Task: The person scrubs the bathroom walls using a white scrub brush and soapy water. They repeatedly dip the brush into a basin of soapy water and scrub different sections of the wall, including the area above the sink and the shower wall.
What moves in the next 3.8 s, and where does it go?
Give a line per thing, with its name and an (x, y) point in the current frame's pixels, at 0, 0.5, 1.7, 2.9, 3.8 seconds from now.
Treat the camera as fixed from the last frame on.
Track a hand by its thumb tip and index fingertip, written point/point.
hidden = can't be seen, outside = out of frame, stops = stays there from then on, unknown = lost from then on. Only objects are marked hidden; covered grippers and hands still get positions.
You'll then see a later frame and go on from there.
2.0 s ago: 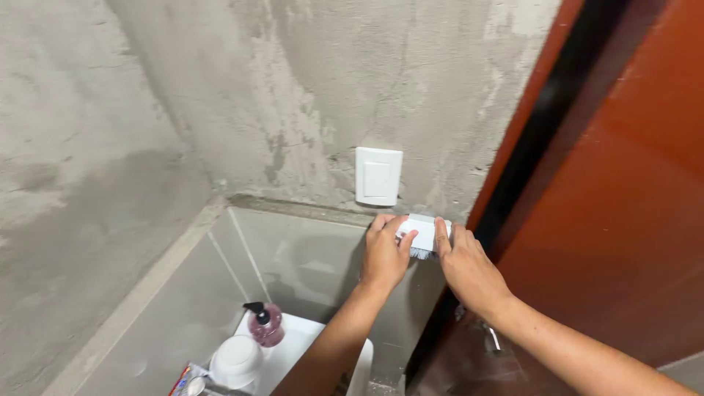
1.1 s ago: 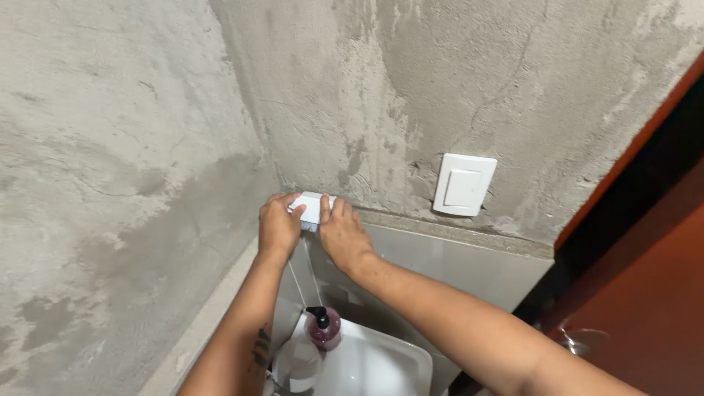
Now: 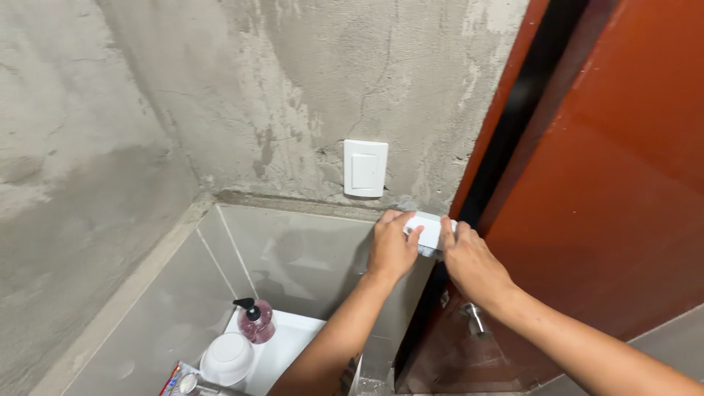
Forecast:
white scrub brush: (430, 232) (354, 247) outside outside outside
chrome faucet lever: hidden hidden (208, 395) (203, 381) (209, 371)
left hand: (420, 228)/(414, 214) (344, 241)/(332, 227) outside (207, 387)/(206, 394) outside
right hand: (461, 256)/(449, 216) (366, 271)/(371, 225) outside/(332, 386) outside outside

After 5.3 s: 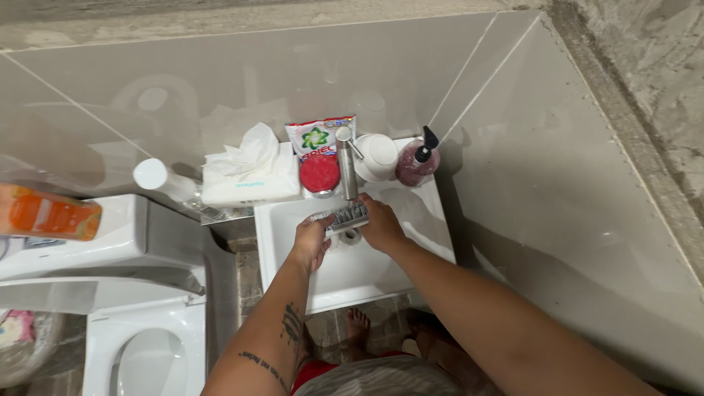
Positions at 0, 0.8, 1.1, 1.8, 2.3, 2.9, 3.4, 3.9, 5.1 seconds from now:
white scrub brush: (342, 219) (319, 220) (364, 220) (327, 221) (335, 219) (351, 218) (336, 223) (376, 232) (422, 261)
chrome faucet lever: (354, 147) (354, 147) (354, 147) (354, 147) (354, 147) (354, 147) (354, 147) (349, 149) (340, 146)
left hand: (331, 215)/(331, 215) (304, 209)/(299, 210) (353, 211)/(351, 207) (333, 226)/(322, 210) (334, 223)/(322, 210) (336, 210)/(336, 205) (308, 213)/(300, 206) (361, 174)/(357, 157) (383, 263)/(419, 241)
right hand: (358, 222)/(357, 196) (323, 217)/(326, 205) (367, 218)/(377, 203) (332, 242)/(334, 209) (353, 231)/(356, 202) (368, 230)/(358, 202) (347, 237)/(346, 208) (389, 247)/(382, 223) (410, 287)/(425, 240)

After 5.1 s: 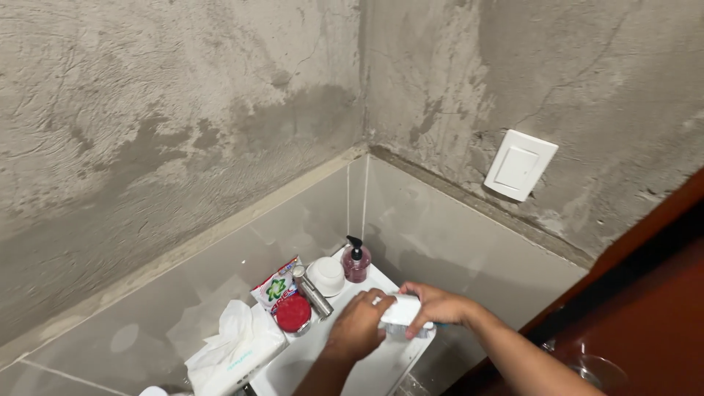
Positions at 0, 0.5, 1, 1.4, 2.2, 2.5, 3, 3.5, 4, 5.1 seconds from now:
white scrub brush: (404, 315) (359, 223) (345, 159) (353, 151) (302, 179) (272, 196) (322, 166) (345, 153) (299, 183) (347, 154)
left hand: (382, 334)/(393, 302) (336, 245)/(344, 211) (326, 182)/(325, 159) (341, 171)/(339, 150) (288, 193)/(282, 177) (260, 218)/(254, 191) (314, 184)/(307, 162) (336, 168)/(331, 147) (287, 200)/(283, 175) (339, 168)/(334, 149)
right hand: (408, 337)/(396, 301) (376, 251)/(360, 199) (364, 171)/(349, 142) (372, 156)/(353, 136) (323, 185)/(306, 163) (293, 201)/(276, 178) (342, 170)/(323, 149) (365, 157)/(348, 138) (324, 185)/(303, 164) (368, 155)/(349, 136)

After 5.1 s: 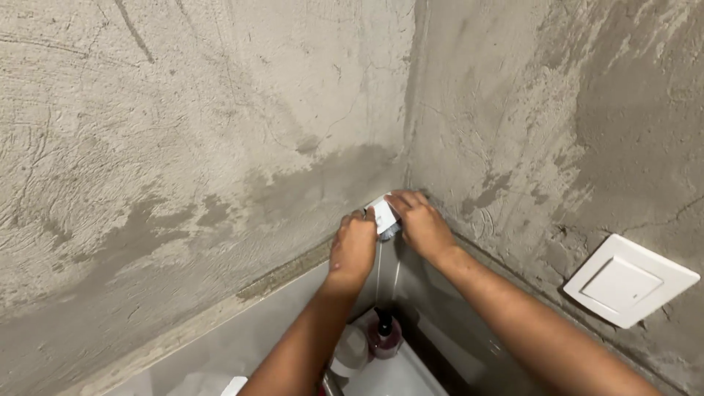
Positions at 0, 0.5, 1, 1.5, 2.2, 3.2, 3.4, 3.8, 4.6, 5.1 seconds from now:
white scrub brush: (384, 217) (363, 236) (277, 284) (337, 249) (389, 232) (408, 217) (419, 205) (408, 212) (405, 213) (410, 202)
left hand: (372, 232)/(368, 209) (351, 254)/(348, 227) (264, 308)/(258, 267) (326, 271)/(319, 238) (372, 250)/(376, 225) (398, 244)/(391, 202) (388, 242)/(388, 221) (393, 244)/(387, 233) (385, 252)/(383, 232) (374, 251)/(386, 221)
right hand: (409, 221)/(387, 196) (391, 248)/(372, 214) (306, 288)/(281, 257) (362, 255)/(341, 227) (408, 243)/(397, 216) (406, 243)/(414, 205) (415, 230)/(428, 194) (403, 241)/(416, 202) (399, 240)/(414, 200) (403, 228)/(420, 190)

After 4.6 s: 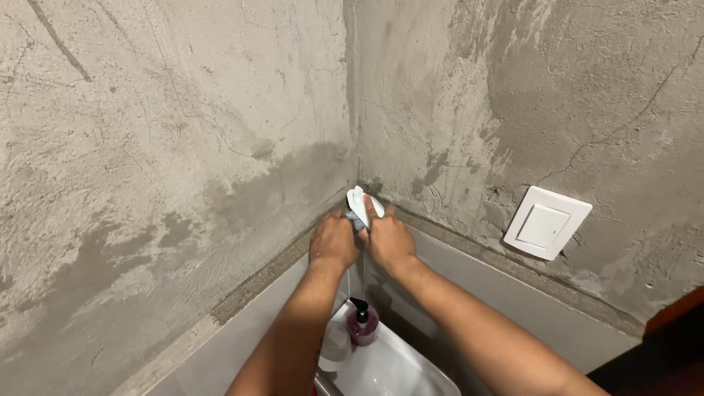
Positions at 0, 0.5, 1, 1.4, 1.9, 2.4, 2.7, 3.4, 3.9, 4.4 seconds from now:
white scrub brush: (363, 208) (366, 197) (376, 200) (356, 215) (313, 255) (261, 305) (281, 300) (401, 366) outside outside
left hand: (352, 248)/(345, 229) (340, 248)/(347, 218) (337, 251)/(342, 219) (335, 256)/(333, 226) (299, 299)/(287, 265) (246, 356)/(235, 314) (233, 357)/(224, 316) outside (321, 374)/(326, 379) outside
right hand: (362, 234)/(369, 194) (363, 222)/(373, 184) (375, 221)/(384, 186) (354, 237)/(363, 200) (314, 281)/(320, 235) (266, 338)/(269, 281) (287, 315)/(282, 274) (413, 381)/(396, 347) outside outside

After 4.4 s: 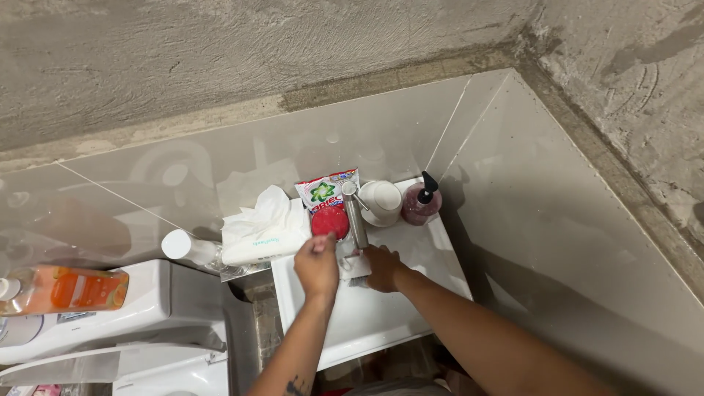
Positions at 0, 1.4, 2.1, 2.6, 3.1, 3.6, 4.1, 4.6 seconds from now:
white scrub brush: (354, 267) (349, 266) (387, 260) (332, 274) (381, 259) (355, 268) (417, 270) (415, 215)
left hand: (332, 234)/(332, 241) (334, 259)/(330, 260) (381, 254)/(377, 246) (331, 271)/(327, 269) (374, 256)/(367, 249) (342, 264)/(332, 255) (370, 225)/(366, 207) (378, 223)/(386, 178)
right hand: (357, 287)/(359, 256) (369, 271)/(360, 254) (406, 271)/(396, 246) (359, 273)/(341, 251) (396, 277)/(393, 241) (367, 281)/(357, 253) (418, 276)/(412, 253) (420, 216)/(402, 202)

